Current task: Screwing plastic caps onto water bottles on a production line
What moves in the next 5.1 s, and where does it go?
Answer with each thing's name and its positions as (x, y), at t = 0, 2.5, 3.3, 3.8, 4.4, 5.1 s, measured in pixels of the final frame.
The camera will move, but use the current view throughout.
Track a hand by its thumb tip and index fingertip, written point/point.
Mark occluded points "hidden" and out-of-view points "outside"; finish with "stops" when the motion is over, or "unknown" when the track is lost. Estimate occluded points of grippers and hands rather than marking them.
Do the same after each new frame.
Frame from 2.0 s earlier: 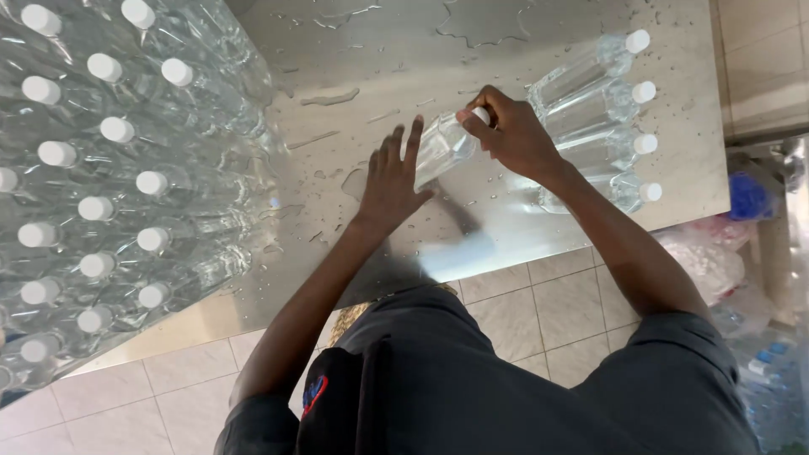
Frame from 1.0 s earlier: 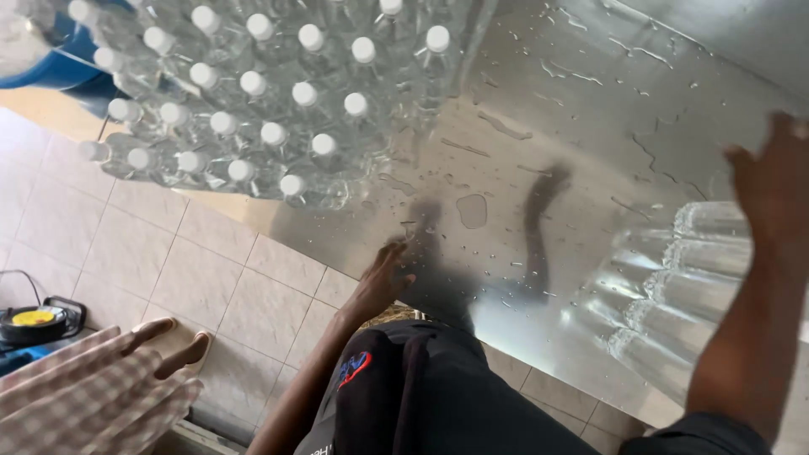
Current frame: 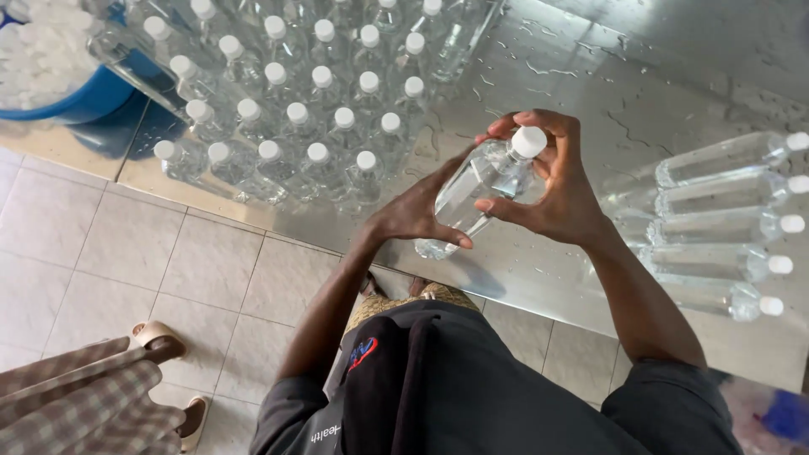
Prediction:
clear water bottle with white cap: (478, 192) (537, 208) (691, 125) (709, 128) stops
clear water bottle with white cap: (455, 44) (455, 44) (455, 44) (455, 44) (456, 66) (450, 225)
left hand: (467, 251)/(472, 166) (513, 245)/(507, 185) (409, 253)/(396, 234) (416, 252)/(408, 230) (402, 249)/(401, 226) (447, 255)/(479, 196)
right hand: (476, 211)/(520, 116) (559, 187)/(579, 221) (729, 100)/(744, 100) (604, 70)/(626, 32) (450, 67)/(474, 22) (466, 235)/(510, 171)

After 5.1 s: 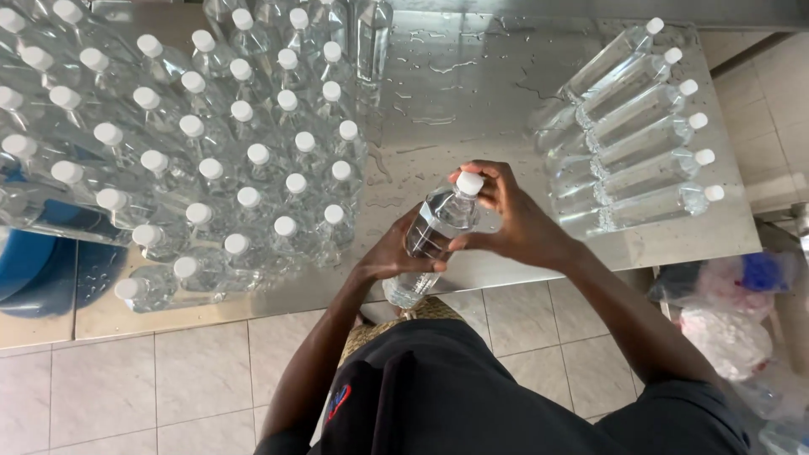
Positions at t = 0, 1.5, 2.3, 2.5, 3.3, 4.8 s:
clear water bottle with white cap: (434, 240) (509, 260) (668, 235) stops
clear water bottle with white cap: (373, 45) hidden hidden hidden (375, 50) (455, 242)
left hand: (441, 267)/(446, 203) (519, 283)/(535, 236) (457, 268)/(441, 242) (457, 257)/(443, 227) (388, 304)/(388, 287) (453, 291)/(463, 212)
right hand: (455, 245)/(468, 174) (571, 248)/(557, 274) (701, 234)/(708, 232) (668, 220)/(675, 211) (359, 43)/outside (515, 210)/(537, 213)

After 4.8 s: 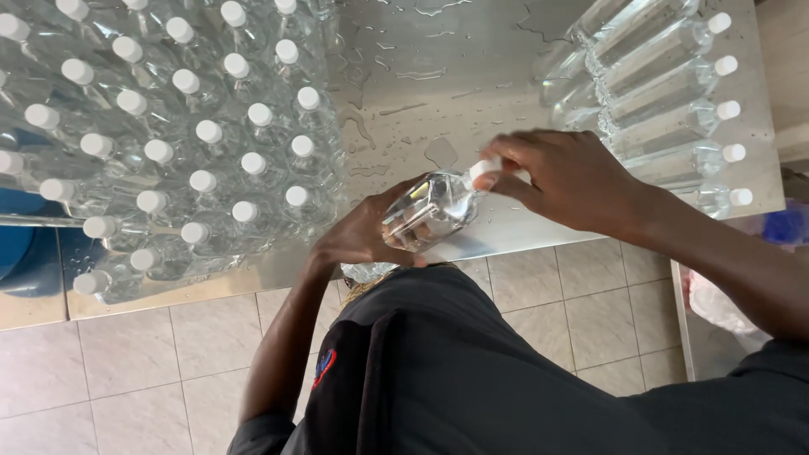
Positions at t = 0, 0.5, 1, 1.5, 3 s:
clear water bottle with white cap: (423, 215) (434, 255) (433, 255) (468, 203) hidden
left hand: (419, 269)/(432, 181) (403, 291)/(454, 233) (402, 271)/(456, 249) (469, 233)/(466, 168) (398, 243)/(387, 232)
right hand: (482, 182)/(510, 183) (504, 265)/(524, 236) (509, 229)/(518, 221) (491, 174)/(500, 196) unknown

